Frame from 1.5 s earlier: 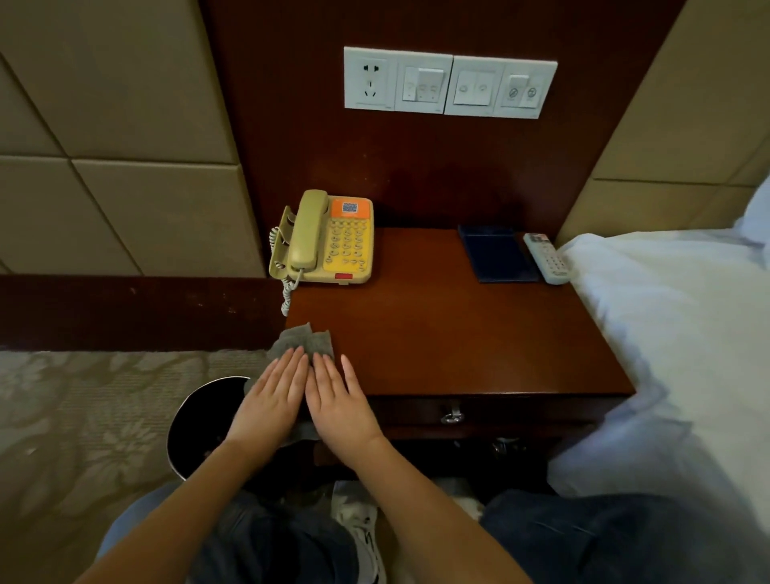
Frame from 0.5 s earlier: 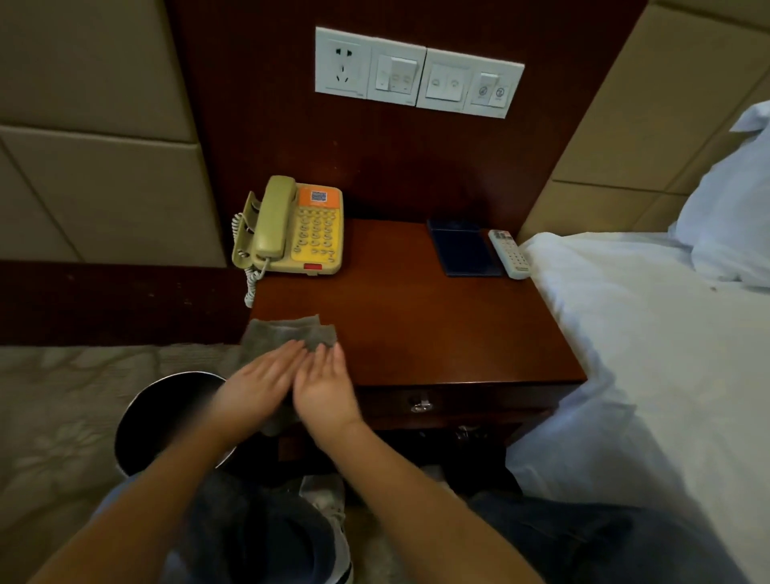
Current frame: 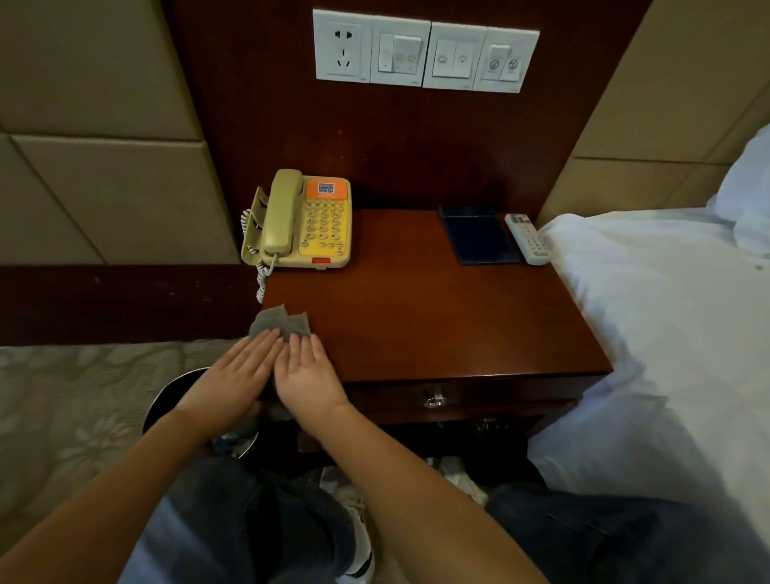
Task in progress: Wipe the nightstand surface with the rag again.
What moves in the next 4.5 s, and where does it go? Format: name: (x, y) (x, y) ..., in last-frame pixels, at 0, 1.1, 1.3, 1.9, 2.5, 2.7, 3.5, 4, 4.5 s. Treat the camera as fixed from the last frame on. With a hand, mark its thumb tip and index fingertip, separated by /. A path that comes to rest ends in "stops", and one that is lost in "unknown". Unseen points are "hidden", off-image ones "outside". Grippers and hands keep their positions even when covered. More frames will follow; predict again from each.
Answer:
gray rag: (271, 349) (573, 340) (575, 342) (491, 363) (562, 355) (573, 339) (398, 312) (401, 286) (423, 245)
left hand: (228, 430)/(262, 353) (597, 365)/(605, 329) (598, 368)/(607, 335) (464, 393)/(520, 350) (571, 378)/(584, 331) (607, 372)/(608, 330) (424, 311)/(401, 274) (419, 279)/(391, 248) (444, 237)/(422, 210)
right hand: (292, 379)/(288, 339) (609, 373)/(606, 364) (598, 378)/(608, 346) (628, 368)/(623, 353) (629, 347)/(623, 333) (619, 339)/(612, 330) (441, 309)/(438, 287) (477, 264)/(483, 254) (456, 240)/(476, 225)

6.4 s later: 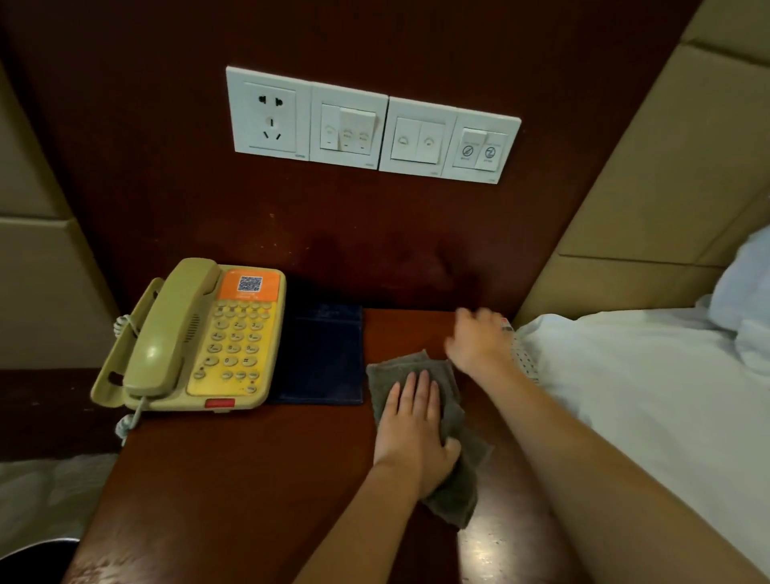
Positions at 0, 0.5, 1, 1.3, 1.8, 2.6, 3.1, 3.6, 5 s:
gray rag: (430, 431) (426, 436) (423, 417) (427, 369) (484, 345) (573, 494) (556, 538) (318, 551) (384, 556)
white remote control: (515, 353) (393, 318) (318, 345) stops
left hand: (455, 427)/(438, 372) (458, 430)/(443, 380) (463, 409)/(416, 361) (465, 367)/(420, 329) (495, 344)/(497, 307) (606, 527)/(604, 463) outside/(587, 514) outside/(342, 486) (426, 551)/(408, 474)
right hand: (450, 334)/(460, 314) (379, 336)/(404, 314) (415, 317)/(420, 310) (466, 363)/(456, 347) (498, 339)/(497, 309) (605, 523)/(604, 470) outside/(577, 526) outside/(333, 499) (431, 580)/(412, 508)

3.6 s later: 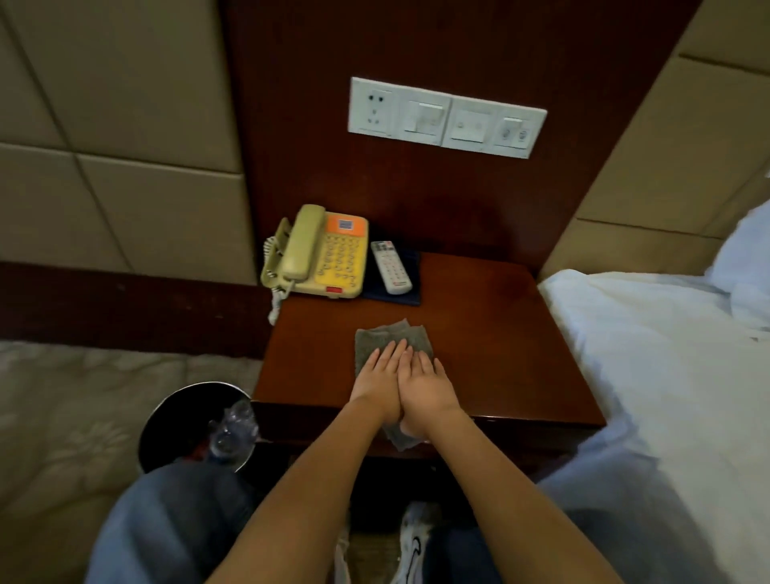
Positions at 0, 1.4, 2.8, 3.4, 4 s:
gray rag: (393, 373) (432, 381) (374, 377) (372, 387) (291, 400)
left hand: (403, 398)/(408, 342) (458, 381)/(450, 344) (381, 422)/(384, 344) (369, 413)/(380, 362) (299, 427)/(279, 365)
right hand: (399, 415)/(403, 347) (461, 390)/(451, 358) (381, 422)/(389, 345) (386, 411)/(387, 362) (333, 428)/(333, 373)

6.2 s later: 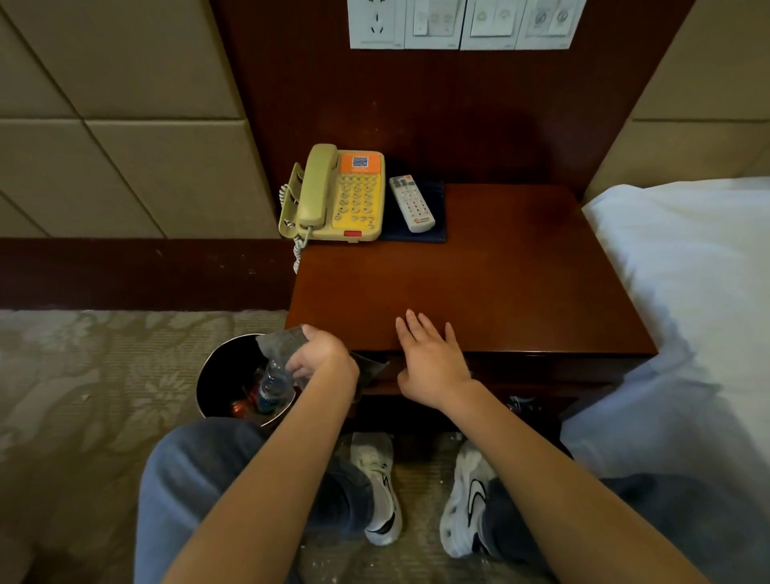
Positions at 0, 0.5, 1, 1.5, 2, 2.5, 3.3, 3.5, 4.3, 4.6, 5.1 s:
gray rag: (315, 355) (352, 363) (421, 366) (325, 359) (463, 366) (371, 358) (421, 344) (456, 343) (451, 344) (501, 349) (500, 347)
left hand: (305, 329)/(299, 361) (346, 321)/(365, 339) (406, 316)/(408, 341) (326, 317)/(309, 353) (480, 318)/(479, 351) (354, 320)/(337, 356) (438, 359)/(453, 308) (471, 359)/(490, 309) (474, 357)/(472, 299) (533, 356)/(524, 301) (448, 321)/(444, 279)
right hand: (399, 367)/(397, 312) (402, 364)/(396, 313) (462, 360)/(465, 316) (503, 355)/(495, 312) (492, 356)/(502, 310) (502, 366)/(506, 317) (504, 364)/(506, 317) (513, 357)/(506, 320) (541, 353)/(532, 351) (534, 360)/(517, 382) (492, 353)/(516, 347)

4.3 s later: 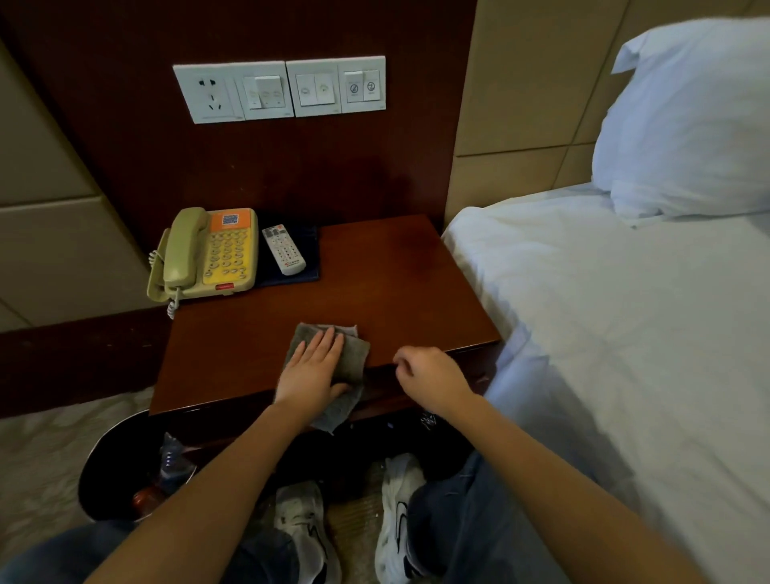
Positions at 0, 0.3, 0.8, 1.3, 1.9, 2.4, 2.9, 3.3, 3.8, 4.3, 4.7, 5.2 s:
gray rag: (328, 371) (375, 365) (378, 364) (386, 364) (442, 345) (434, 347) (459, 342) (373, 357) (414, 348) (464, 343) (439, 349) (479, 320)
left hand: (351, 379)/(342, 325) (403, 365)/(387, 318) (318, 349)/(311, 312) (339, 344)/(339, 313) (349, 329)/(354, 306) (352, 334)/(360, 342) (341, 406)/(343, 410) (325, 406)/(336, 409) (331, 403)/(339, 413) (340, 398)/(344, 407) (364, 370)/(370, 389) (452, 319)/(468, 305)
right hand: (399, 361)/(397, 361) (399, 368)/(397, 393) (369, 371)/(394, 361) (381, 348)/(379, 376) (417, 328)/(447, 365) (423, 328)/(437, 363) (437, 323)/(441, 353) (335, 348)/(353, 374) (384, 337)/(404, 357) (436, 326)/(443, 358) (413, 325)/(428, 359) (463, 320)/(488, 326)

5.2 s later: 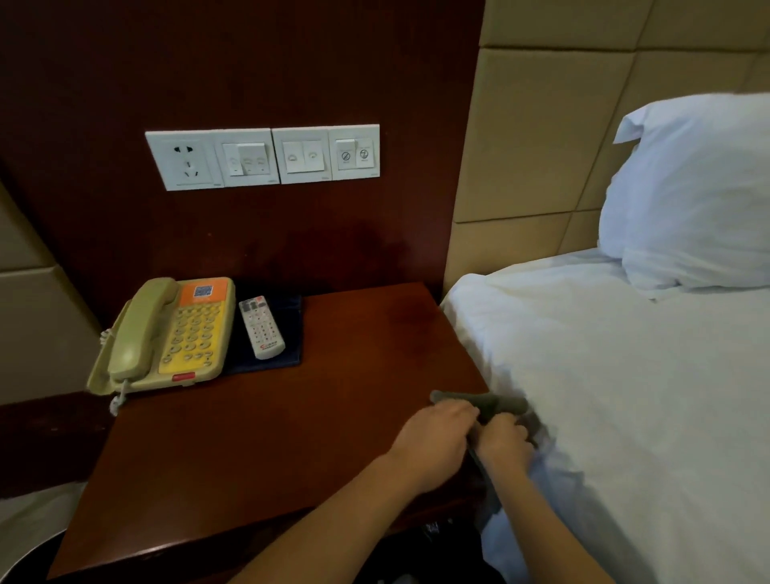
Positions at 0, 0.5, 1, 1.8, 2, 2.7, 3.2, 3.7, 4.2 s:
gray rag: (491, 421) (448, 354) (416, 300) (403, 302) (373, 306) (391, 367) (286, 465) (167, 484) (154, 461)
left hand: (459, 426)/(478, 405) (414, 354)/(437, 333) (389, 301)/(405, 286) (354, 303)/(362, 286) (325, 308)/(331, 298) (334, 375)/(340, 346) (196, 503)/(215, 444) (149, 490)/(151, 447) (138, 442)/(96, 441)
right hand: (472, 417)/(501, 423) (421, 354)/(452, 336) (396, 302)/(421, 292) (359, 299)/(374, 282) (329, 321)/(341, 288) (337, 380)/(355, 344) (205, 499)/(243, 438) (169, 499)/(196, 435) (157, 433)/(169, 410)

